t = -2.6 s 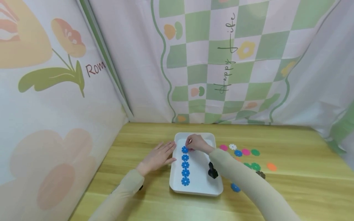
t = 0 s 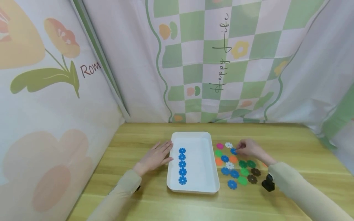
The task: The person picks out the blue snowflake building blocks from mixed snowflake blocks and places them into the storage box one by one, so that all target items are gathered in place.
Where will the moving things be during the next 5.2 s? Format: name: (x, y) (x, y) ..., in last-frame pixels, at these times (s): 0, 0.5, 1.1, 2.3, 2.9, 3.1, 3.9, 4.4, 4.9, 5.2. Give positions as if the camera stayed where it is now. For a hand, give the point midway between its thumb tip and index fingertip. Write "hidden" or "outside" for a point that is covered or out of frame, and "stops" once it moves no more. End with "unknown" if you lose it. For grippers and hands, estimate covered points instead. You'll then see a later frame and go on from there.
blue snowflake block: (234, 151) (234, 151) (233, 151) (232, 152) (221, 153) (215, 155) (199, 175) (198, 180) stops
right hand: (244, 152) (243, 153) (243, 154) (242, 151) (231, 151) (225, 153) (208, 171) (206, 176) (210, 170) (222, 162)

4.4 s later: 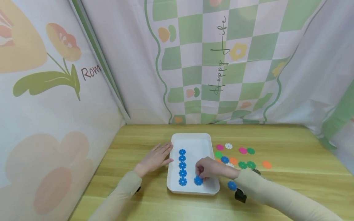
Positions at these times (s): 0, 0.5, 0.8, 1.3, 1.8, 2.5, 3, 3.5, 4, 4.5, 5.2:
blue snowflake block: (225, 160) (225, 160) (225, 160) (225, 160) (225, 160) (225, 158) (225, 158) (221, 153) (208, 155) (198, 167) (197, 172)
right hand: (206, 177) (210, 170) (221, 163) (237, 156) (233, 158) (233, 159) (234, 156) (229, 150) (218, 152) (206, 164) (206, 168)

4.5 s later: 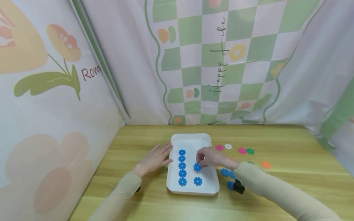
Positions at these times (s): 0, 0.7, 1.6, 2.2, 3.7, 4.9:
blue snowflake block: (233, 175) (233, 175) (233, 175) (233, 175) (233, 174) (224, 162)
right hand: (206, 164) (206, 168) (205, 169) (218, 160) (241, 176) (231, 159)

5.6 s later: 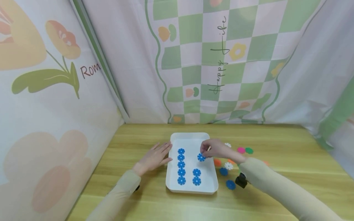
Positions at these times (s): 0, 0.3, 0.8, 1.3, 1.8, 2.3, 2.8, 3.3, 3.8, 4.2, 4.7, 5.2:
blue snowflake block: (201, 157) (198, 161) (197, 164) stops
blue snowflake block: (223, 171) (223, 171) (223, 171) (223, 171) (223, 171) (223, 171) (223, 171) (223, 172) (224, 172) (224, 172) (221, 157) (206, 150)
right hand: (210, 155) (206, 157) (204, 160) (203, 161) (203, 160) (215, 155) (231, 167) (232, 172) (231, 173) (233, 169) (229, 155) (214, 148)

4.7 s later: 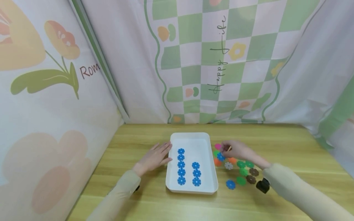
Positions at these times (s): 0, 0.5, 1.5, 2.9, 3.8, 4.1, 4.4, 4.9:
blue snowflake block: (221, 157) (205, 150) (195, 157) stops
right hand: (229, 154) (214, 148) (204, 154) (216, 155) (237, 181) (238, 184) (237, 185) (236, 176)

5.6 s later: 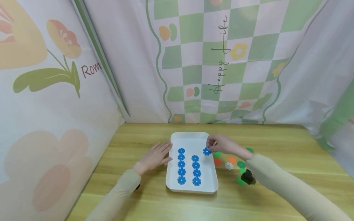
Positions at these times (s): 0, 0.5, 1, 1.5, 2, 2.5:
blue snowflake block: (207, 151) (196, 148) (195, 149) stops
right hand: (216, 149) (205, 146) (203, 146) (202, 148) (203, 148) (206, 146)

